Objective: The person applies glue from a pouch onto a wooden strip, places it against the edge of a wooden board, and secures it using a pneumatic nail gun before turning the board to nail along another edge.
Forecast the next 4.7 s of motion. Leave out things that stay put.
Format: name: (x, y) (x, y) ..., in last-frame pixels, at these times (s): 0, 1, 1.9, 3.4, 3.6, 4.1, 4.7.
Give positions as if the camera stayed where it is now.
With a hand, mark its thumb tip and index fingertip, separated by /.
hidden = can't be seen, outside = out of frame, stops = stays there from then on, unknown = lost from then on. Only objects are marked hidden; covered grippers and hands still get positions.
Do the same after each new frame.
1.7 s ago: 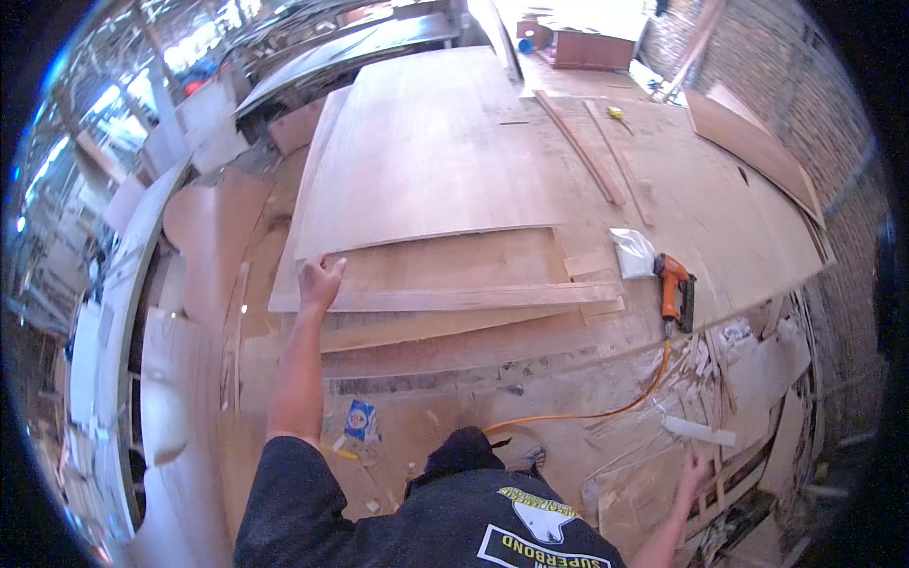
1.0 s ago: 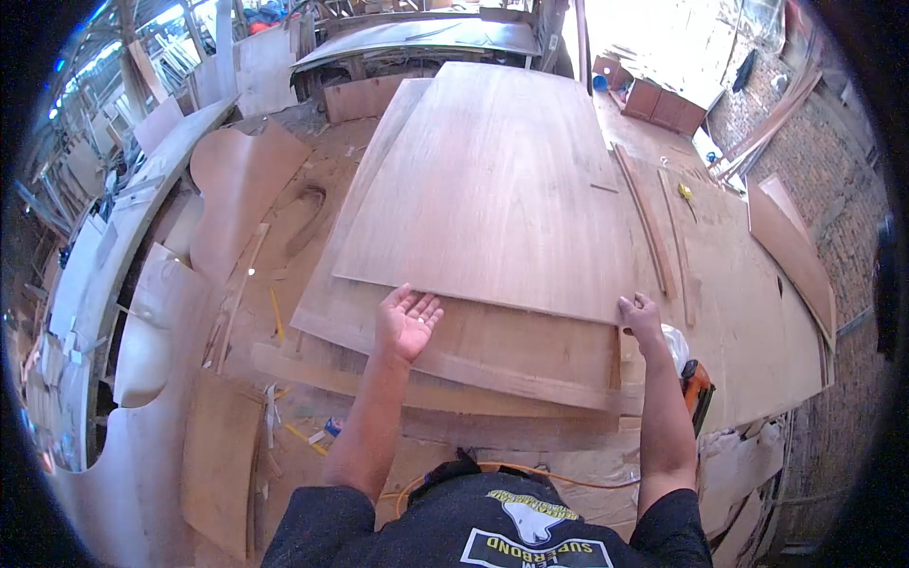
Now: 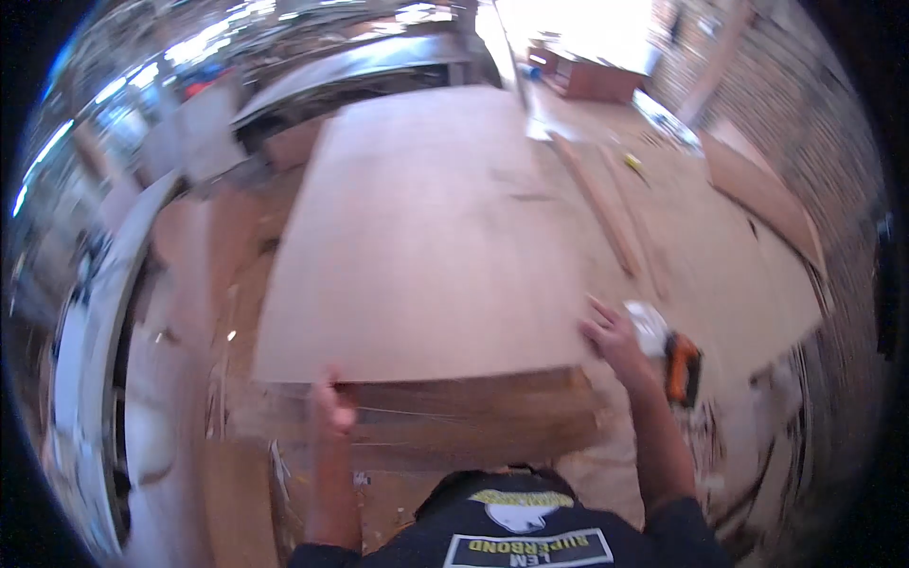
thin flat wooden strip: (633, 220) (634, 222) (653, 233) (347, 451) (310, 440) (268, 440) (190, 510)
left hand: (331, 364)/(334, 361) (409, 469)/(414, 477) (479, 435)/(479, 442) (328, 454)/(340, 427) (342, 466)/(355, 435) (341, 492)/(333, 488) outside
right hand: (585, 325)/(587, 304) (659, 297)/(667, 289) (692, 312)/(682, 304) (638, 316)/(649, 290) (625, 327)/(632, 299) (571, 350)/(578, 317) (478, 408)/(473, 383)

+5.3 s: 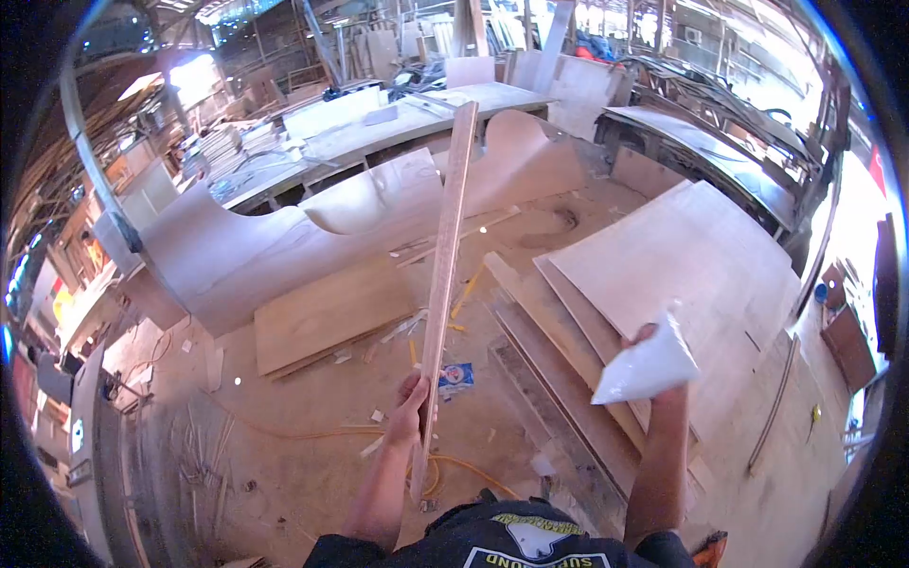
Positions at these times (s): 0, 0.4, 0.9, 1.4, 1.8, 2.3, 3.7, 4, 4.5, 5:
thin flat wooden strip: (443, 277) (465, 294) (523, 286) (552, 295) (561, 298) (567, 293) (575, 298) (579, 296) (585, 282) (590, 276)
white glue pouch: (649, 364) (616, 373) (650, 336) (672, 280) (672, 273) (668, 284) (631, 337) (625, 350) (615, 368) (609, 381)
left hand: (420, 377)/(438, 374) (440, 390)/(460, 389) (467, 397)/(470, 397) (478, 404)/(481, 402) (485, 405)/(489, 398) (495, 401)/(499, 397) (529, 381)/(530, 390) (536, 379)/(540, 387) (547, 373)/(552, 378) (557, 361)/(561, 370)
right hand: (678, 327)/(663, 327) (640, 316)/(625, 331) (642, 295)/(647, 281) (662, 230)/(679, 212) (667, 225)/(683, 209) (662, 241)/(680, 225) (638, 307)/(641, 287) (630, 316)/(637, 300) (626, 343)/(626, 319) (617, 361)/(619, 336)

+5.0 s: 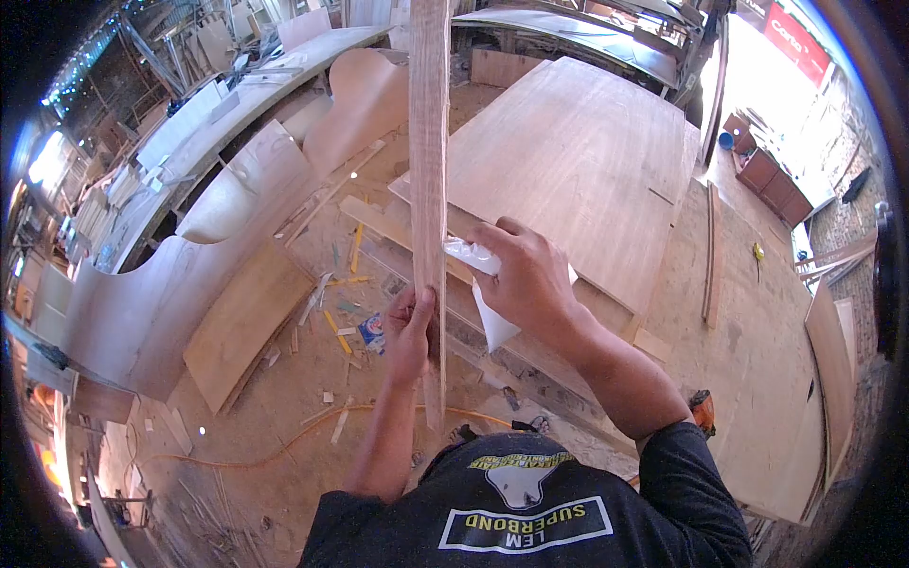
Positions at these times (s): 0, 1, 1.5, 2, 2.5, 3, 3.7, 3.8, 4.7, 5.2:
thin flat wooden strip: (428, 185) (416, 189) (409, 183) (403, 179) (395, 164) (398, 162) (420, 253) (446, 269) (536, 256) (542, 261)
white glue pouch: (490, 291) (490, 330) (490, 338) (492, 353) (499, 364) (512, 373) (697, 363) (694, 370) (686, 383) (686, 383)
left hand: (425, 289)/(435, 296) (418, 251)/(434, 250) (407, 226)/(424, 216) (403, 203)/(417, 210) (388, 177)/(406, 172) (383, 151)/(400, 147) (359, 213)/(369, 213) (398, 232)/(403, 234) (492, 235)/(494, 246) (497, 248)/(483, 257)
right hand: (485, 268)/(475, 239) (481, 317)/(472, 293) (488, 336)/(475, 313) (487, 346)/(480, 329) (494, 358)/(489, 343) (507, 363)/(497, 352) (717, 327)/(726, 324) (711, 339)/(722, 336) (636, 326)/(644, 329) (635, 325)/(641, 327)

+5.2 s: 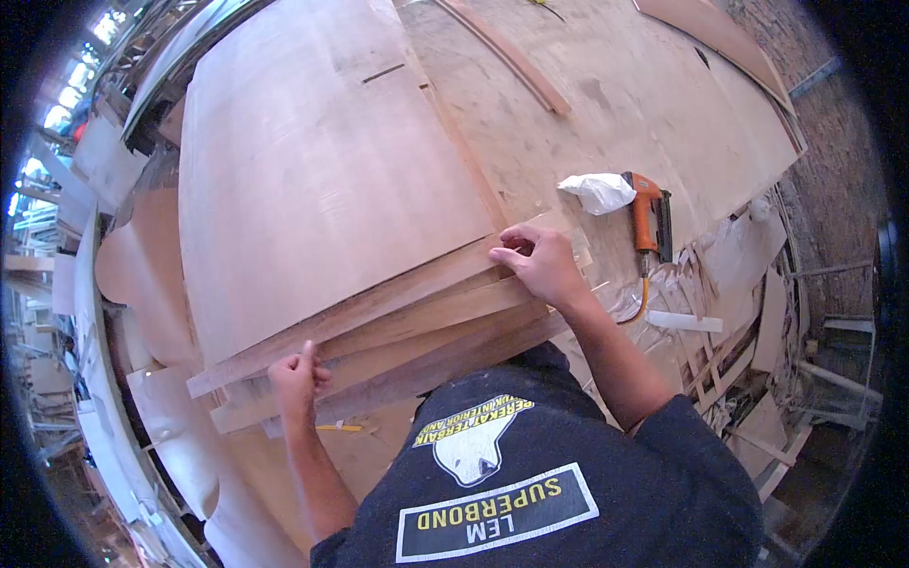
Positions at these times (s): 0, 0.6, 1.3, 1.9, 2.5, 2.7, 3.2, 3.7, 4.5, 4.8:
thin flat wooden strip: (348, 315) (336, 319) (311, 334) (327, 324) (351, 311) (358, 301) (362, 297) (368, 294) (372, 293) (402, 273)
left hand: (311, 343)/(314, 359) (327, 358)/(271, 315) (197, 394)/(201, 408) (211, 374)/(195, 377) (461, 296)/(451, 218) (456, 291)/(455, 219) (452, 287)/(454, 218) (453, 288)/(454, 219) (444, 287)/(455, 218) (446, 283)/(455, 217)
right hand: (495, 253)/(504, 239) (497, 250)/(499, 229) (497, 249)/(499, 231) (496, 251)/(503, 231) (496, 251)/(500, 232) (497, 251)/(499, 234) (498, 250)/(499, 233) (499, 249)/(500, 233) (502, 249)/(503, 234) (663, 204)/(670, 208)

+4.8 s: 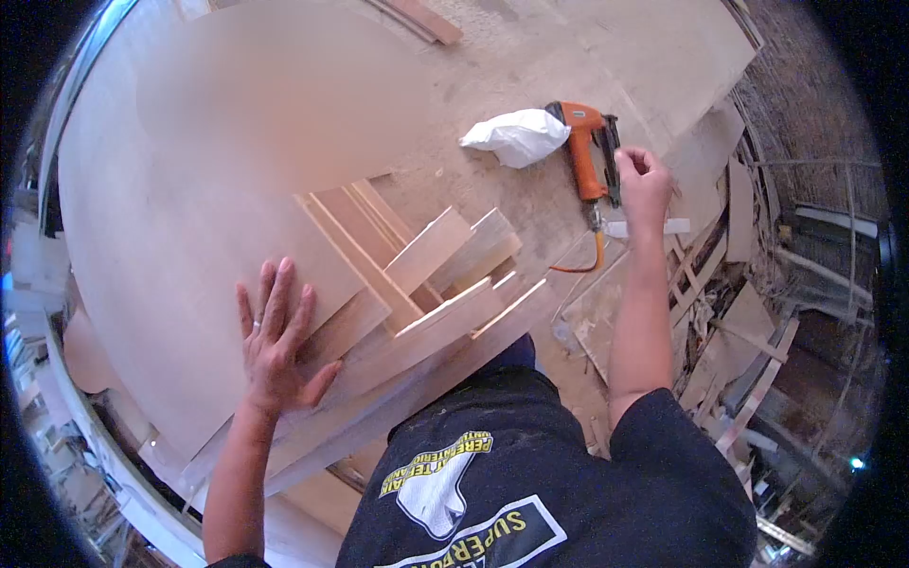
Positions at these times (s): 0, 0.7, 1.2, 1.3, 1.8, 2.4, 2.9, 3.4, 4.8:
thin flat wooden strip: (277, 383) (251, 406) (251, 415) (255, 412) (255, 411) (255, 410) (256, 409) (258, 407) (250, 413)
orange pneumatic nail gun: (588, 146) (661, 140) (413, 278) (400, 283) (391, 279) (396, 271) (390, 297) (393, 293) (587, 341)
right hand: (611, 151)/(621, 152) (647, 146)/(654, 142) (437, 309)/(399, 279) (430, 309)/(400, 289) (416, 302)/(382, 282) (418, 308)/(384, 282) (398, 332)/(366, 300) (393, 318)/(361, 295) (561, 389)/(580, 339)

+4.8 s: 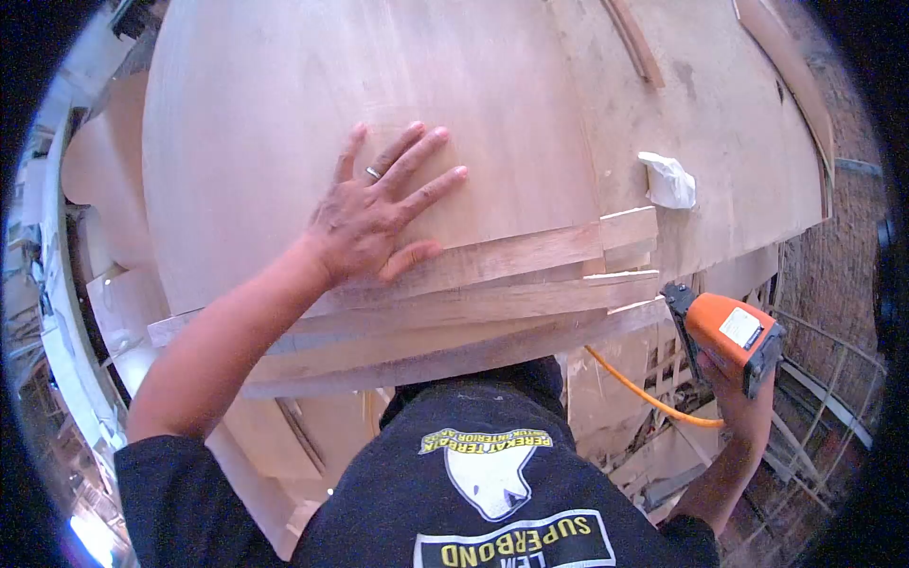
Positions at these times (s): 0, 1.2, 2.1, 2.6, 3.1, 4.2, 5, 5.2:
thin flat wooden strip: (376, 281) (367, 271) (359, 238) (352, 234) (361, 234) stops
orange pneumatic nail gun: (726, 335) (719, 233) (720, 259) (763, 297) (777, 295) (581, 222) stops
left hand: (435, 247)/(462, 171) (197, 293)/(163, 293) (161, 314)/(170, 316) (153, 314)/(159, 311) (158, 294)/(167, 290) (158, 296)/(161, 295) stops
right hand: (706, 362)/(728, 330) (711, 260)/(727, 235) (711, 260)/(720, 245) (757, 301)/(761, 290) (763, 328)/(772, 303) (586, 274)/(581, 227) stops

